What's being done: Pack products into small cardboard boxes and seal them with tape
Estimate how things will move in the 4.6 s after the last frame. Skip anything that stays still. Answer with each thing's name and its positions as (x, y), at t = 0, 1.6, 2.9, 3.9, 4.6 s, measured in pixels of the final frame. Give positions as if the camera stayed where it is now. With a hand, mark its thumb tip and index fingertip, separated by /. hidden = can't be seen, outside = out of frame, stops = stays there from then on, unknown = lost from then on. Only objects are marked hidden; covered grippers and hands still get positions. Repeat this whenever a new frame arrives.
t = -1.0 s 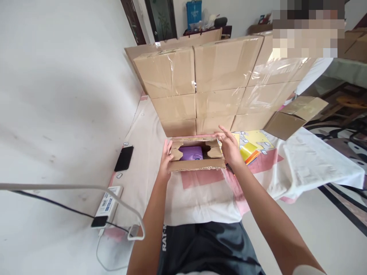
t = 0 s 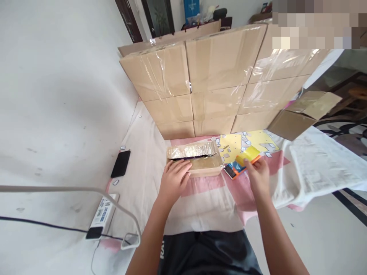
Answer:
small cardboard box: (195, 159) (194, 164) (192, 159) (184, 158) (179, 155)
small white label sticker: hidden hidden (236, 123) (272, 152) (201, 154)
left hand: (189, 172)/(195, 165) (198, 193)/(201, 179) (182, 177)/(178, 166) (177, 176)/(163, 168) (169, 174)/(151, 168)
right hand: (246, 158)/(249, 155) (260, 143)/(254, 154) (234, 124)/(232, 123) (265, 153)/(274, 154) (200, 151)/(201, 153)

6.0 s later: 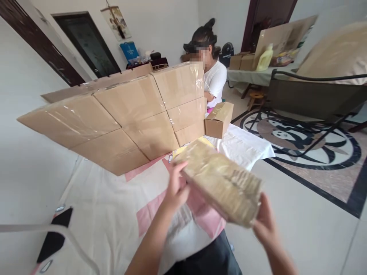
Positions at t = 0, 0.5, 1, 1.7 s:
small cardboard box: (218, 182) (243, 151) (237, 141) (217, 130)
right hand: (243, 210)/(248, 185) (252, 171)/(264, 162) (236, 160)/(263, 148) (212, 148)/(213, 147)

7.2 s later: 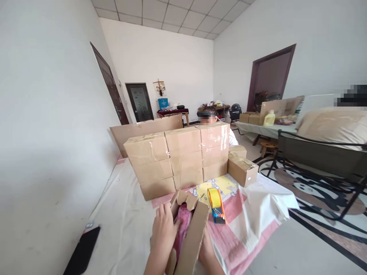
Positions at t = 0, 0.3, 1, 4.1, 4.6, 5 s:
small cardboard box: (188, 233) (178, 240) (180, 256) (185, 245) stops
pink wet wipes pack: (183, 225) (185, 230) (193, 237) (133, 245) stops
left hand: (175, 217)/(172, 211) (184, 234)/(186, 218) (191, 246)/(194, 239) unknown

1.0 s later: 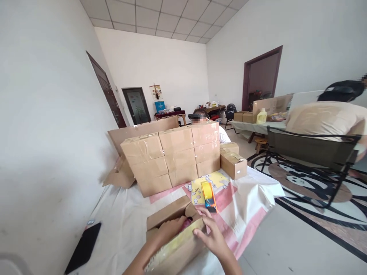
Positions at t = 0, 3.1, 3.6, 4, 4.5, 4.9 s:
small cardboard box: (174, 237) (178, 228) stops
pink wet wipes pack: (186, 224) (133, 235) stops

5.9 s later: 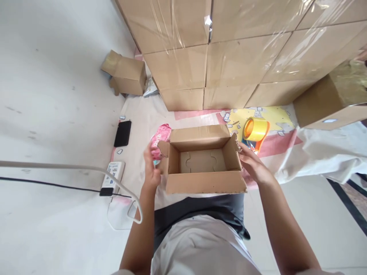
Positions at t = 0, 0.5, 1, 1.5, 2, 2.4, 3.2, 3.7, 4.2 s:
small cardboard box: (202, 160) (199, 169) (199, 169) (197, 168) (201, 158) (202, 150) (202, 154) (203, 153) (200, 151)
pink wet wipes pack: (160, 141) (163, 139) (170, 148) (190, 153) (199, 154) (199, 154) (199, 154) hidden hidden
left hand: (154, 167)/(149, 142) (165, 155)/(153, 138) (155, 173)/(139, 167) (175, 171)/(158, 154) (181, 207)/(161, 161) (172, 159)/(165, 145) (177, 176)/(168, 162) (182, 163)/(182, 149) (190, 165)/(191, 150)
right hand: (238, 154)/(232, 142) (261, 150)/(259, 136) (224, 177)/(208, 114) (199, 166)/(175, 136) (232, 141)/(226, 126) (275, 156)/(257, 133) (221, 152)/(227, 127) (240, 147)/(227, 137) (246, 134)/(247, 132)

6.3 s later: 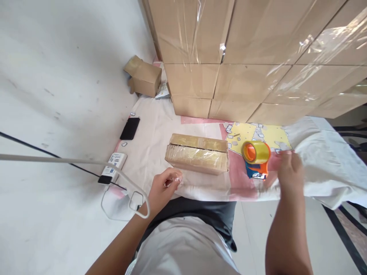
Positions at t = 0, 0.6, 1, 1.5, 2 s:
strip of clear tape: (180, 180) (250, 154) (193, 154) (198, 151) (193, 155)
left hand: (181, 175)/(182, 178) (181, 178)/(177, 176) (185, 176)/(184, 159) (194, 171)/(196, 159) (186, 181)/(189, 171)
right hand: (281, 150)/(273, 154) (236, 154)/(236, 161) (194, 145)/(198, 150) (201, 138)/(210, 130) (203, 190)/(223, 159)

